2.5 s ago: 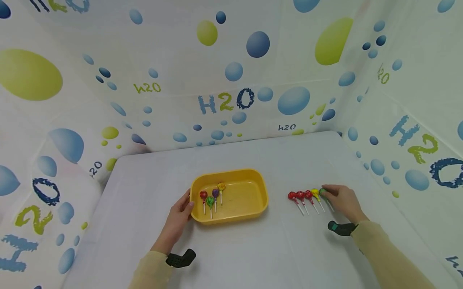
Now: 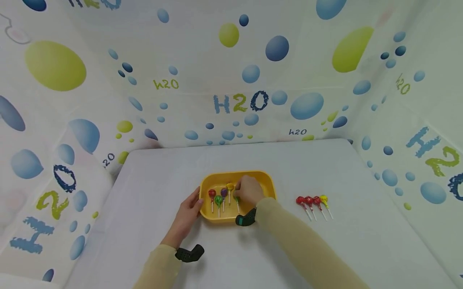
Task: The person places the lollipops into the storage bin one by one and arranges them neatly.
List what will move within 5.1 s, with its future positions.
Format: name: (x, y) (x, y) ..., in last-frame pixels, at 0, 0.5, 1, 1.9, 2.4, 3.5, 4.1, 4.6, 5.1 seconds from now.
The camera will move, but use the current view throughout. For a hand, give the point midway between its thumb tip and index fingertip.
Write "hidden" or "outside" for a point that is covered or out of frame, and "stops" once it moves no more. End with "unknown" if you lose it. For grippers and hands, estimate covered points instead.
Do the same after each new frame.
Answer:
yellow lollipop: (324, 200) (324, 200) (324, 200) (324, 200) (324, 200) (325, 199) (323, 181) (289, 172) (250, 180)
right hand: (229, 193) (229, 192) (229, 191) (267, 171) (324, 172) (318, 197) (316, 178) (283, 169) (244, 178)

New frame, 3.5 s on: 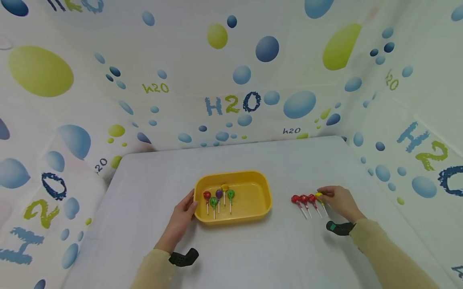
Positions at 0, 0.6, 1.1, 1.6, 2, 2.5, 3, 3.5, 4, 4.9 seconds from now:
yellow lollipop: (319, 197) (316, 179) (282, 171) (244, 180) (237, 188) stops
right hand: (313, 195) (310, 176) (277, 168) (238, 179) (232, 187) (231, 188) (231, 187) (230, 187) (243, 171) (303, 164)

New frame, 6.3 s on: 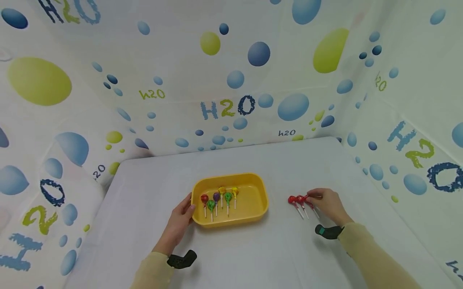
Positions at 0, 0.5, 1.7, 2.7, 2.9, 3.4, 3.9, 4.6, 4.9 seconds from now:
red lollipop: (308, 199) (308, 198) (266, 175) (243, 194) stops
right hand: (302, 197) (303, 196) (261, 173) (237, 195) (239, 196) (238, 196) (237, 195) (239, 185) (250, 174)

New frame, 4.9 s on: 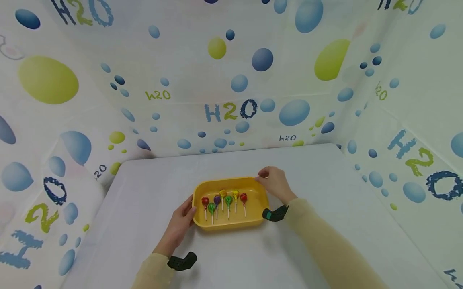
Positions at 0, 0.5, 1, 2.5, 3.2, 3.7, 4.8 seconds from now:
red lollipop: (300, 204) (300, 204) (300, 204) (301, 196) (273, 178) (253, 182) hidden
right hand: (252, 177) (294, 167) (297, 187) (294, 195) (267, 177) (246, 182) (242, 187)

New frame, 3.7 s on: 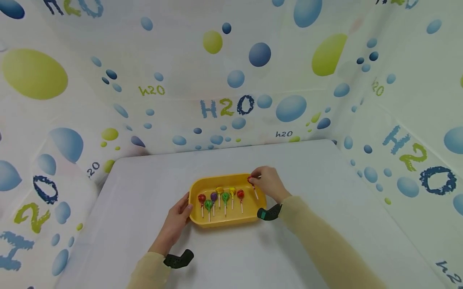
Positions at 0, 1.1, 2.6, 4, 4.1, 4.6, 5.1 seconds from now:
right hand: (244, 179) (240, 185) (239, 185) (292, 174) (291, 177) (284, 195) (283, 198)

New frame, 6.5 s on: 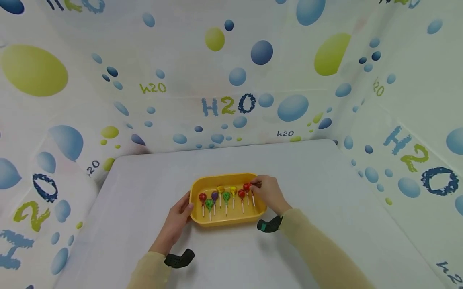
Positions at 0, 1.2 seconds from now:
right hand: (245, 186) (241, 195)

